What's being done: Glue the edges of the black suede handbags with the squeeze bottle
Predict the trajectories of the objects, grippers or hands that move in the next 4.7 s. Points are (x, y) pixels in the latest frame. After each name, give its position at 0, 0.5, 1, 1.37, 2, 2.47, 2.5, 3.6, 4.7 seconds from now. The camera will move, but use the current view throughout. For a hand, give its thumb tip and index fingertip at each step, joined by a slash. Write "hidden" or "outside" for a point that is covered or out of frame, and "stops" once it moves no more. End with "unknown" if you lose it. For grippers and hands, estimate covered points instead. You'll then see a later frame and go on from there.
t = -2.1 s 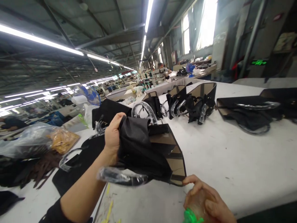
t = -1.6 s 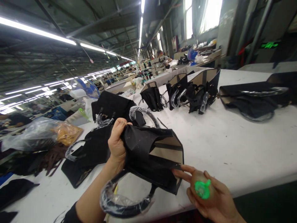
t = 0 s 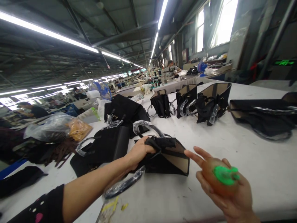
black suede handbag: (160, 156) (160, 151) (155, 154) (150, 184) (157, 188) stops
glue squeeze bottle with green nozzle: (219, 177) (222, 174) (256, 193) (262, 200) (219, 171) (215, 169) (214, 168) (218, 178) (218, 200)
left hand: (155, 154)/(157, 146) (160, 143)/(158, 139) (152, 145)/(159, 146) (164, 145)/(170, 146) (173, 153)/(178, 154) (173, 154)/(178, 154) stops
right hand: (219, 159)/(196, 150) (224, 164)/(212, 158) (259, 180)/(243, 173) (266, 185)/(250, 178) (219, 170)/(218, 166) (215, 168)/(214, 166) (215, 168)/(215, 165) (216, 175)/(214, 171) (222, 207)/(214, 197)

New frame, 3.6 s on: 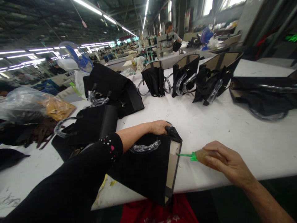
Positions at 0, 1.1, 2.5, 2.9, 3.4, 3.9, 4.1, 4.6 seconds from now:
glue squeeze bottle with green nozzle: (208, 157) (205, 178) (208, 194) (210, 191) (213, 200) (209, 200) (209, 203) (215, 209)
right hand: (207, 155)/(205, 151) (208, 184)/(203, 176) (210, 201)/(203, 190) (212, 196)/(205, 186) (210, 198)/(205, 190) (209, 201)/(203, 191) (211, 199)/(205, 192) (211, 203)/(205, 194)

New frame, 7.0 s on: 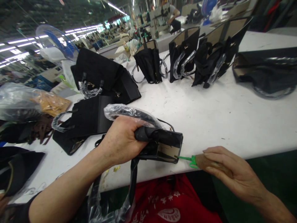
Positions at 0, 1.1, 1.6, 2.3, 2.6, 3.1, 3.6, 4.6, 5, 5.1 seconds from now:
black suede handbag: (152, 146) (151, 147) (151, 148) (148, 157) (147, 158) (145, 162) stops
glue squeeze bottle with green nozzle: (210, 164) (212, 160) (210, 156) (211, 167) (213, 167) (209, 175) (213, 176) (211, 178) (214, 173) (216, 176)
left hand: (146, 135)/(153, 139) (147, 136)/(152, 139) (146, 137)/(149, 143) (140, 156)/(145, 163) (139, 162)/(144, 165) (136, 171)/(144, 171) (134, 171)/(142, 173) (132, 175)/(144, 174) (132, 174)/(143, 172) (132, 173)/(143, 172)
right hand: (208, 163)/(203, 155) (209, 165)/(205, 154) (211, 161)/(207, 150) (210, 169)/(206, 160) (211, 170)/(208, 160) (208, 176)/(204, 167) (209, 175)/(206, 167) (209, 177)/(207, 169) (210, 173)/(210, 165) (210, 174)/(210, 165)

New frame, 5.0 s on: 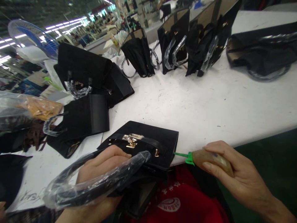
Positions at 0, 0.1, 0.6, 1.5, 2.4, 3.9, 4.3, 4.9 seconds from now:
black suede handbag: (139, 159) (140, 158) (140, 160) (139, 162) (138, 168) (136, 174) (137, 167) (127, 109)
glue squeeze bottle with green nozzle: (210, 162) (212, 164) (208, 161) (219, 183) (216, 199) hidden hidden (263, 122)
left hand: (126, 171)/(137, 169) (126, 170)/(137, 168) (127, 170)/(136, 168) (129, 169)/(138, 169) (130, 177)/(140, 181) (131, 184)/(138, 189) (128, 182)/(137, 183) (142, 164)/(131, 162)
right hand: (207, 162)/(206, 154) (206, 163)/(206, 154) (202, 158)/(201, 151) (209, 175)/(205, 164) (213, 204)/(207, 182) unknown

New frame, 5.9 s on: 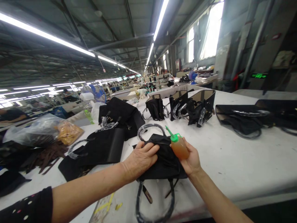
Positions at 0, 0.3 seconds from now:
black suede handbag: (162, 159) (154, 153)
left hand: (151, 160)/(153, 161) (169, 170)/(158, 141)

